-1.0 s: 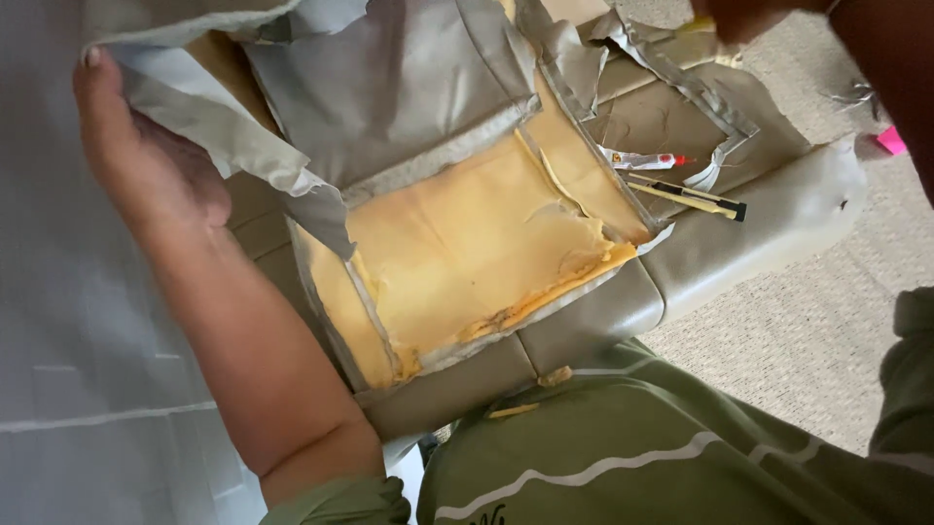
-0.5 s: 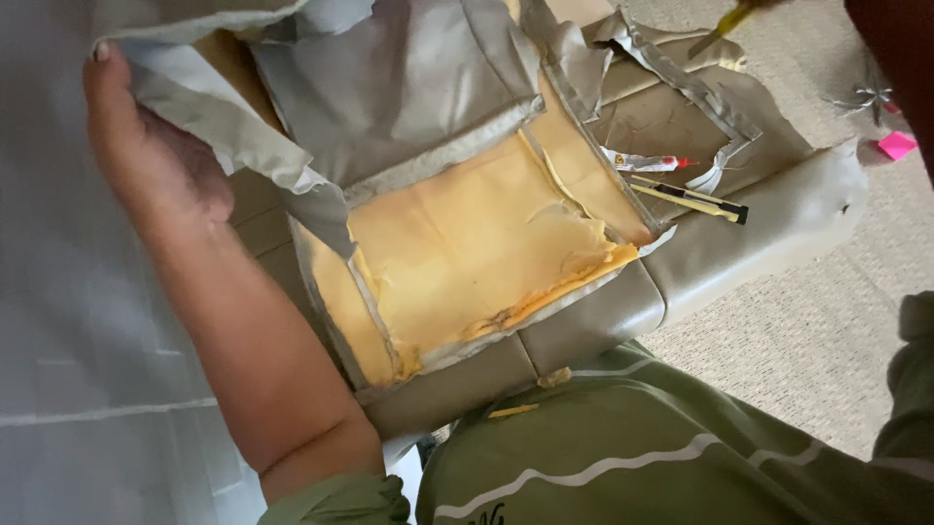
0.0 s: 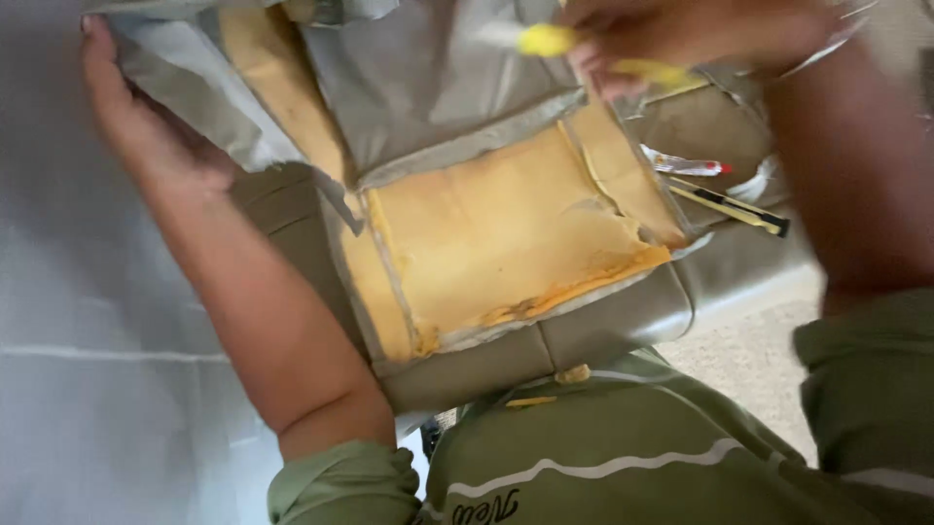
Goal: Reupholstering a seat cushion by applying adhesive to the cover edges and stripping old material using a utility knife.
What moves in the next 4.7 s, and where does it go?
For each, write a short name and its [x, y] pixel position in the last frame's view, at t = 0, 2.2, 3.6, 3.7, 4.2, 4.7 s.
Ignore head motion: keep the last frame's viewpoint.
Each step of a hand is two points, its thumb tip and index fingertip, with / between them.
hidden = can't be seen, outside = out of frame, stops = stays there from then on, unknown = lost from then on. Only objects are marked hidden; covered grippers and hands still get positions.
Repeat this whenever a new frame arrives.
yellow and red utility knife: [562, 44] hidden [497, 129] [497, 131] [490, 131] [497, 128]
grey vinyl seat cover: [204, 80] [468, 130] [470, 145] stops
left hand: [90, 27]/outside [492, 148]/[471, 76] [491, 169]/[457, 72] stops
right hand: [542, 86]/[532, 81] [538, 43]/[532, 27] [515, 147]/[519, 135] [517, 149]/[522, 141] [512, 163]/[514, 153] [521, 154]/[521, 142]

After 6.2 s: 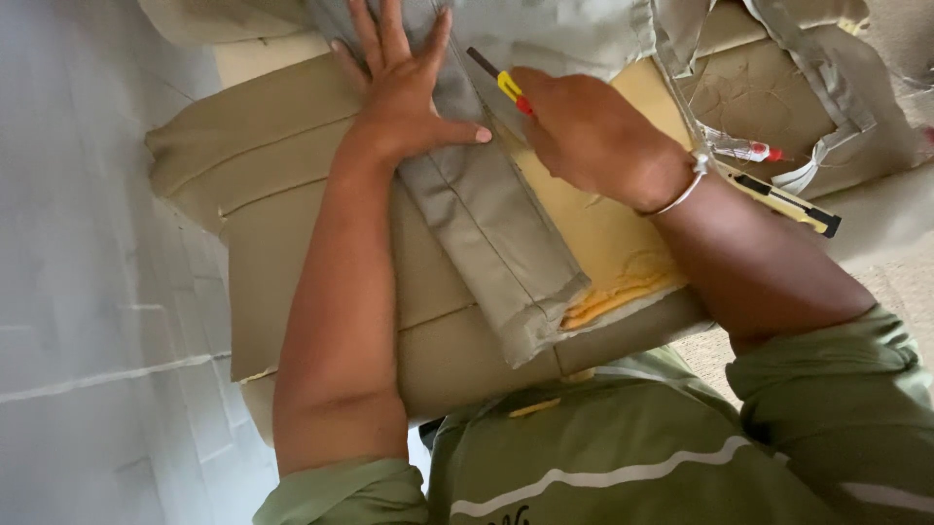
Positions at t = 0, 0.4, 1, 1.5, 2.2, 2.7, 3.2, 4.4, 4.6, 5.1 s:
yellow and red utility knife: [512, 90] [497, 93] [496, 101] [506, 132] [493, 97] [506, 125] [496, 94] [497, 101] [492, 101] [506, 131]
left hand: [495, 138]/[450, 6] [502, 138]/[451, 7] [498, 144]/[450, 12] [497, 149]/[452, 15] [491, 153]/[446, 12] [498, 151]/[447, 13] [497, 150]/[435, 5] [494, 151]/[464, 31] [488, 154]/[461, 27] [491, 155]/[457, 26]
right hand: [538, 118]/[533, 113] [518, 137]/[517, 125] [520, 144]/[514, 120] [543, 176]/[526, 155] [511, 138]/[506, 105] [531, 169]/[532, 152] [524, 146]/[510, 94] [521, 137]/[518, 121] [515, 142]/[511, 121] [544, 168]/[535, 160]

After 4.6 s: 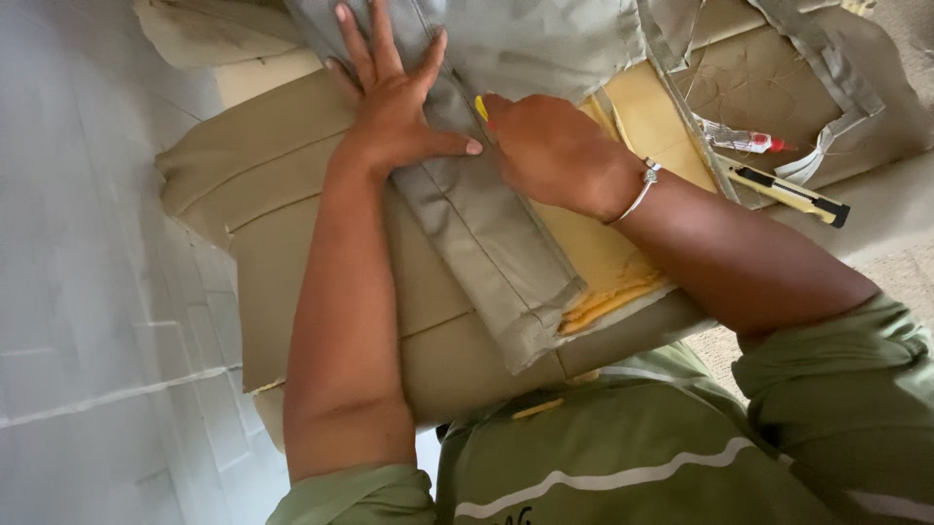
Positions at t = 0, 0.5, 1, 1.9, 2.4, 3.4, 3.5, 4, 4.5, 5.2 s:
yellow and red utility knife: [482, 108] [498, 136] [486, 107] [492, 133] [495, 64] outside outside [512, 31] [482, 67] [470, 75]
grey vinyl seat cover: [457, 120] [456, 121] [457, 120] [456, 121] [453, 113] [462, 97] [454, 90] [443, 69] [421, 79] [421, 80]
left hand: [483, 159]/[449, 35] [485, 160]/[445, 34] [485, 158]/[444, 32] [486, 158]/[443, 33] [471, 154]/[427, 24] [481, 129]/[495, 40] [468, 122]/[472, 22] [452, 92]/[438, 5] [435, 107]/outside [433, 110]/outside
right hand: [506, 146]/[502, 126] [537, 171]/[529, 163] [518, 140]/[508, 125] [528, 170]/[517, 158] [491, 135]/[509, 77] outside/[555, 11] outside/[568, 16] [525, 38]/[522, 29] [495, 75]/[511, 80] [481, 85]/[505, 92]

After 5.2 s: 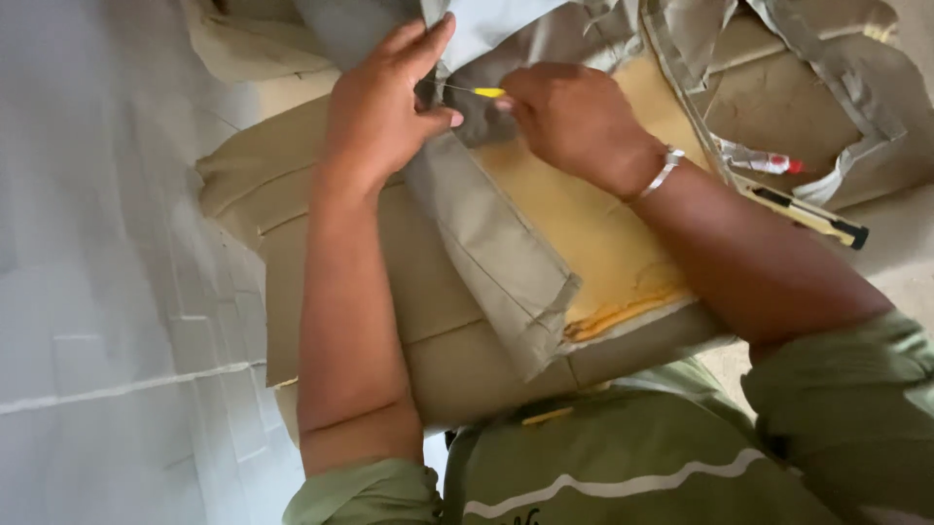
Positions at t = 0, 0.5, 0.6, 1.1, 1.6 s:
yellow and red utility knife: [490, 92] [492, 87] [492, 86] [504, 78] [540, 62]
left hand: [454, 124]/[448, 18] [450, 135]/[444, 5] [449, 135]/[445, 6] [430, 125]/[445, 7] [441, 109]/outside
right hand: [501, 102]/[523, 109] [510, 93]/[530, 101] [508, 92]/[528, 99] [519, 88]/[530, 97] [559, 62]/[574, 72]

